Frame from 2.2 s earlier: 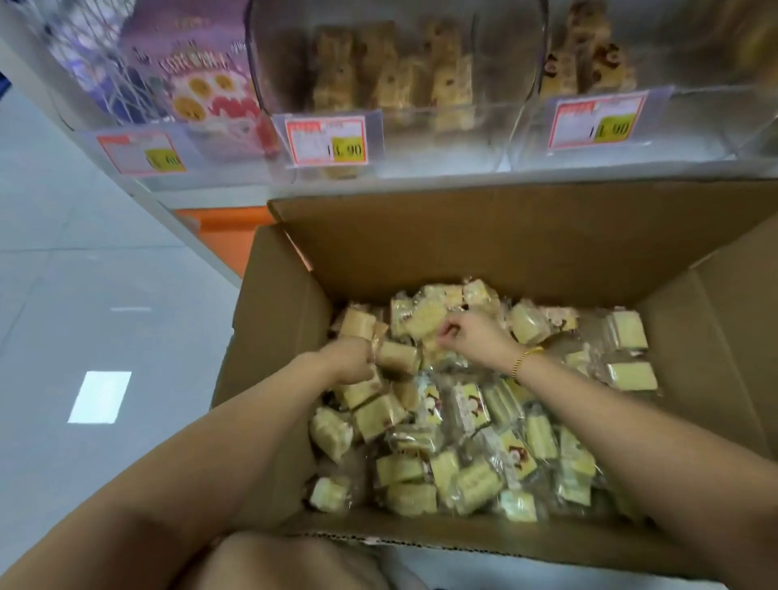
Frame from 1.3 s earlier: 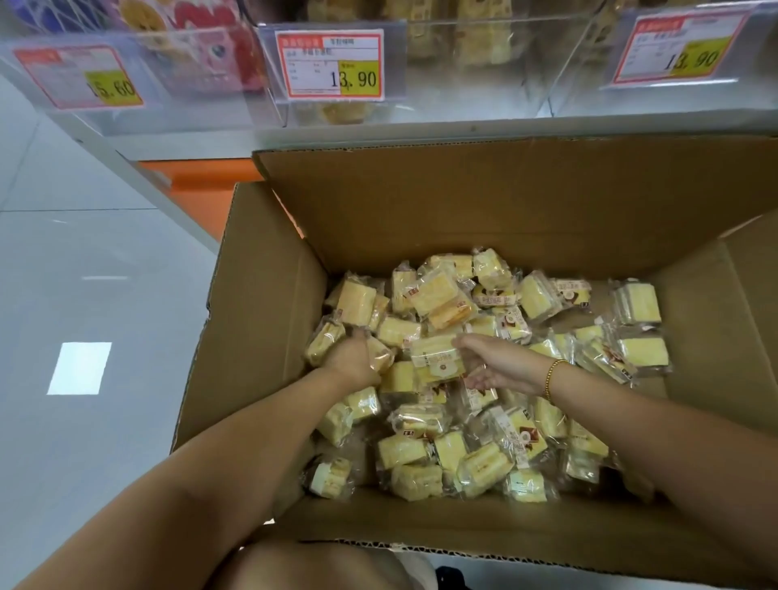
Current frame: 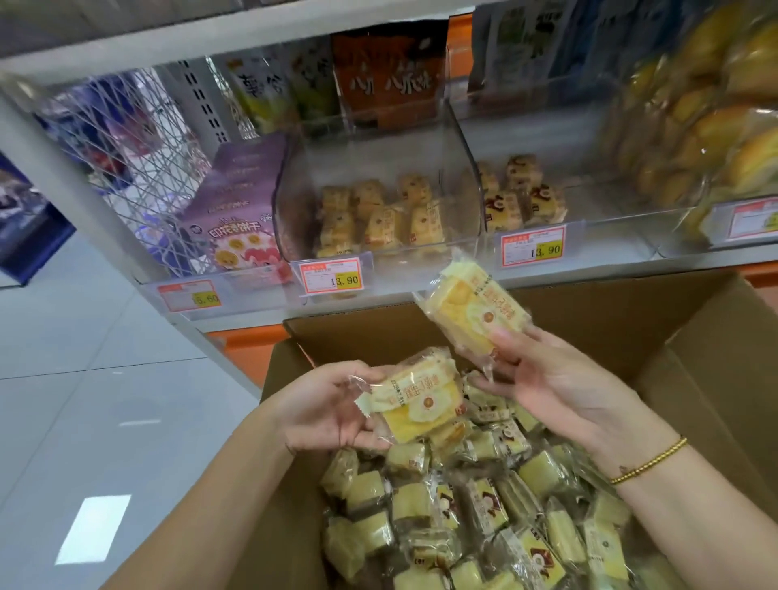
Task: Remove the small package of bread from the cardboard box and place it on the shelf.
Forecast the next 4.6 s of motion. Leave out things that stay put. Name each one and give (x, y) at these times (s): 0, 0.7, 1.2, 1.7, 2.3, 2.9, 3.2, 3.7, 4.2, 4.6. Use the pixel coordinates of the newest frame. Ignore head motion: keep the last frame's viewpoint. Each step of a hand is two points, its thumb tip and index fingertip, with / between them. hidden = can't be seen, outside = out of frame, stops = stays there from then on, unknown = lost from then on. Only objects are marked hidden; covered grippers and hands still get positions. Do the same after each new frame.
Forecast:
small yellow wrapped bread: (413, 398) (407, 308) (376, 199) (394, 243) (395, 242) (385, 247) (386, 250) (387, 244) stops
small yellow wrapped bread: (477, 310) (477, 270) (445, 167) (438, 232) (441, 238) (435, 243) (438, 227) (435, 230) (436, 257) (436, 252)
left hand: (394, 380)/(425, 376) (410, 319)/(402, 312) (377, 184)/(352, 192) (392, 225)/(372, 238) (405, 228)/(391, 223) (387, 252)/(400, 237) (387, 253)/(398, 241) (384, 248)/(398, 236) (382, 231)/(389, 221) (410, 231)/(403, 219)
right hand: (502, 351)/(469, 321) (482, 303)/(472, 286) (441, 171)/(462, 123) (424, 196)/(434, 200) (445, 209)/(427, 224) (447, 237)/(426, 222) (433, 232)/(430, 203) (451, 237)/(453, 232) (435, 251)/(438, 242) (422, 206)/(424, 211)

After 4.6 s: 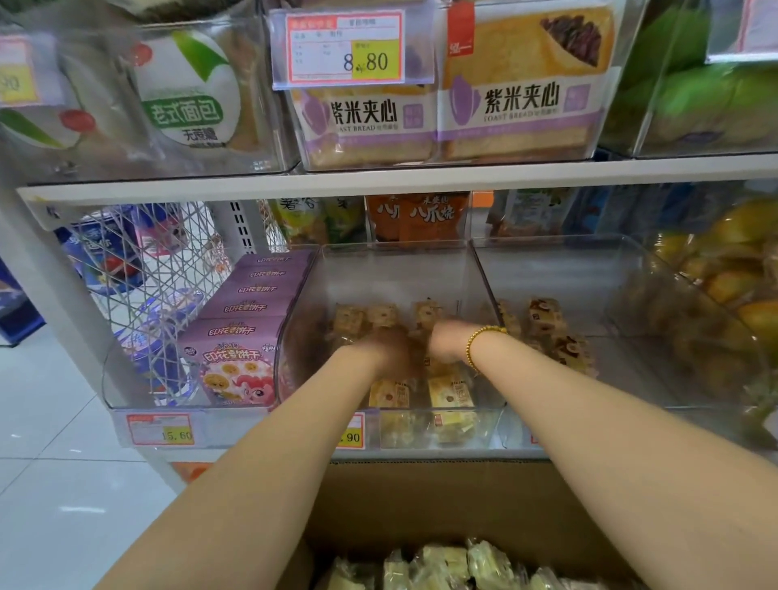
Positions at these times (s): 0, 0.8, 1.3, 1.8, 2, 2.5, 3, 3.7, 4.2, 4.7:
small yellow wrapped bread: outside outside outside outside outside outside outside outside (386, 551) (371, 346)
small yellow wrapped bread: outside outside outside outside outside outside outside outside (503, 572) (432, 319)
left hand: (423, 370)/(416, 352) (401, 371)/(395, 359) outside outside outside outside outside outside (374, 588)/(387, 532) (363, 368)/(356, 344)
right hand: (439, 346)/(439, 348) (428, 359)/(419, 342) outside outside outside outside outside outside outside/(504, 589) (435, 342)/(446, 334)

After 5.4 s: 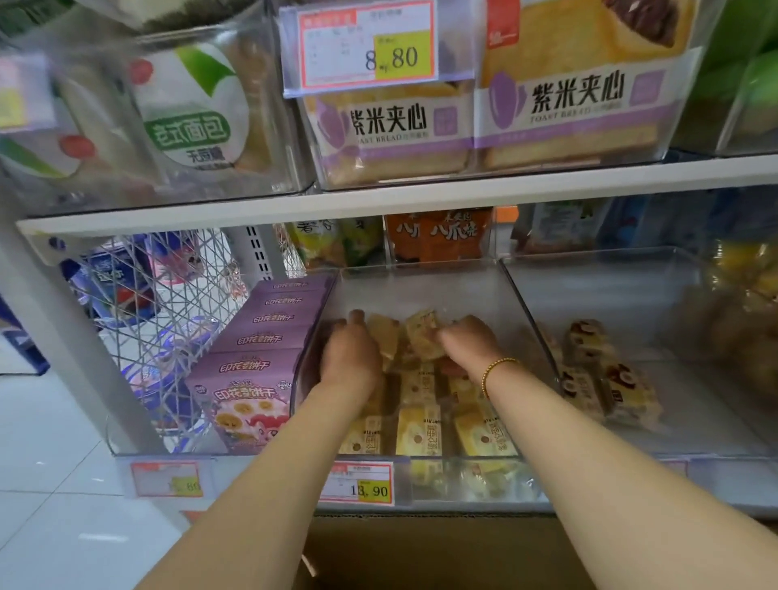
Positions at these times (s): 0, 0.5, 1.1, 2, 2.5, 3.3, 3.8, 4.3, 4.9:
small yellow wrapped bread: outside outside outside outside outside outside outside (410, 519) (366, 474)
small golden wrapped bread: outside outside outside outside outside outside outside (601, 551) (556, 429)
left hand: (360, 338)/(357, 316) (352, 335)/(362, 311) outside outside outside outside outside/(435, 574) (381, 521)/(393, 474) (346, 539)/(358, 423)
right hand: (430, 332)/(439, 336) (429, 353)/(410, 312) outside outside outside outside outside outside/(586, 558) (584, 517)/(553, 435)

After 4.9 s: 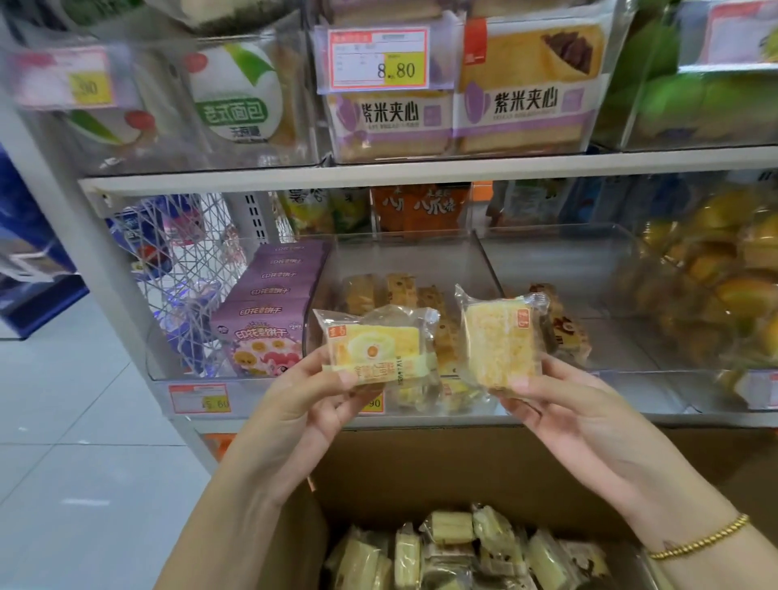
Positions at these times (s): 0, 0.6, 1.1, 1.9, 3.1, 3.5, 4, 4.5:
small yellow wrapped bread: (378, 349) (373, 317) (366, 313) (368, 313) (351, 335) (354, 327) stops
small golden wrapped bread: (502, 342) (455, 293) (449, 290) stops
left hand: (366, 385)/(362, 342) (365, 326)/(363, 318) (361, 326)/(358, 315) (359, 326)/(358, 314) (364, 364)/(369, 351) (365, 366)/(366, 360) (406, 463)/(396, 471) (396, 537)/(396, 535)
right hand: (514, 386)/(501, 348) (454, 271)/(456, 265) (443, 275)/(434, 260) (434, 282)/(438, 273) (347, 321)/(353, 324) (349, 307)/(372, 313) (459, 510)/(465, 510) (470, 540)/(470, 545)

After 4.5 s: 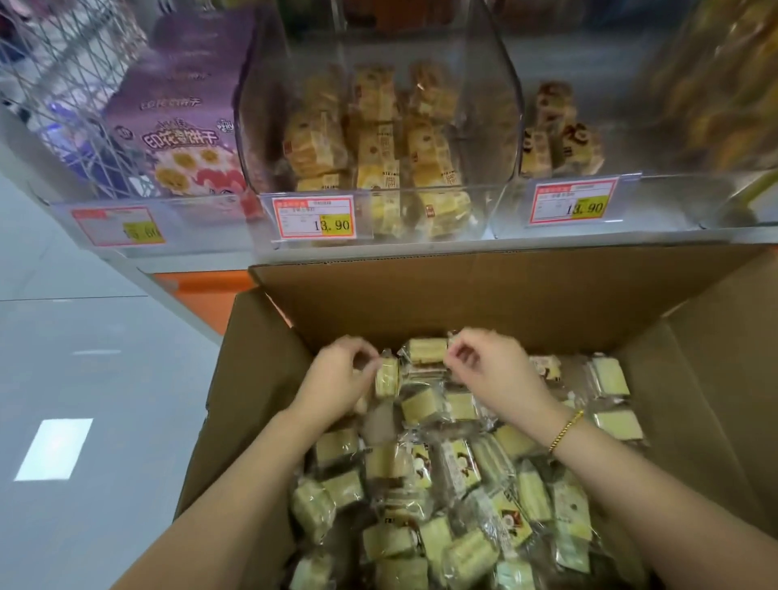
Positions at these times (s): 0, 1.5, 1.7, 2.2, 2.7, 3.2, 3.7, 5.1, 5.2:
small golden wrapped bread: (433, 92) (431, 58) (424, 129) (436, 153) (475, 158) (444, 61) (426, 60) (428, 91) (428, 91)
left hand: (374, 360)/(375, 358) (363, 141)/(350, 121) (383, 103)/(394, 113) (397, 131)/(413, 109) (434, 201)/(423, 112) (363, 192)/(369, 180) (360, 192)/(366, 180) (402, 263)/(378, 297) (408, 300)/(384, 332)
right hand: (446, 358)/(447, 362) (467, 61)/(472, 36) (453, 167)/(465, 139) (467, 185)/(470, 123) (495, 180)/(535, 114) (449, 69)/(451, 65) (423, 55)/(465, 34) (437, 196)/(455, 209) (448, 270)/(459, 277)

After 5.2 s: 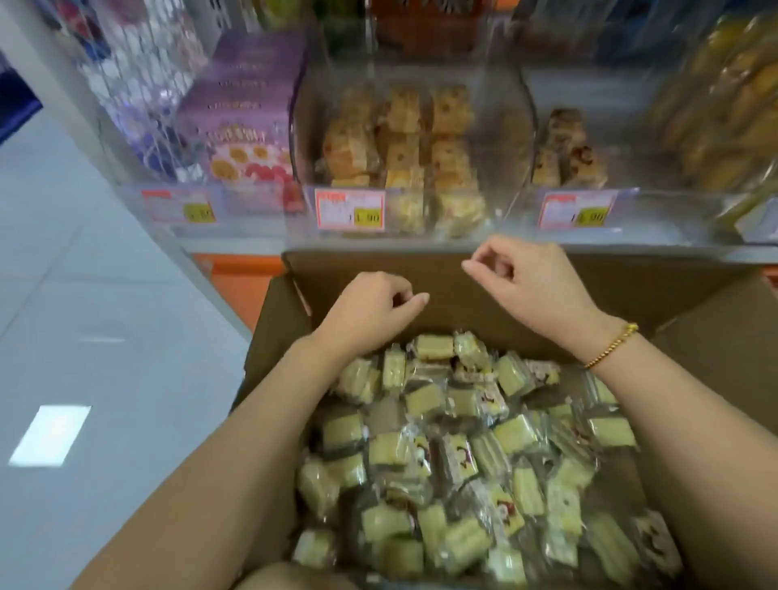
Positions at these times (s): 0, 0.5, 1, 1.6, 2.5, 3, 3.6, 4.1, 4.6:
small yellow wrapped bread: (389, 449) (389, 449) (403, 444) (404, 393) (460, 375) (633, 308) (560, 126) (473, 90) (448, 124)
wrapped bread with brown cartoon label: (458, 459) (458, 459) (460, 441) (453, 449) (562, 380) (777, 281) (755, 81) (731, 56) (746, 62)
left hand: (427, 290)/(403, 318) (383, 430)/(381, 411) (388, 466)/(391, 433) (391, 400)/(399, 405) (438, 366)/(434, 376) (564, 322)/(554, 298) (475, 200)/(458, 190) (419, 115)/(424, 123) (426, 142)/(392, 102)
right hand: (465, 264)/(473, 271) (476, 440)/(476, 451) (456, 466)/(470, 456) (451, 466)/(459, 465) (539, 405)/(528, 410) (648, 306)/(590, 290) (674, 133)/(636, 136) (666, 107)/(641, 114) (681, 104)/(664, 107)

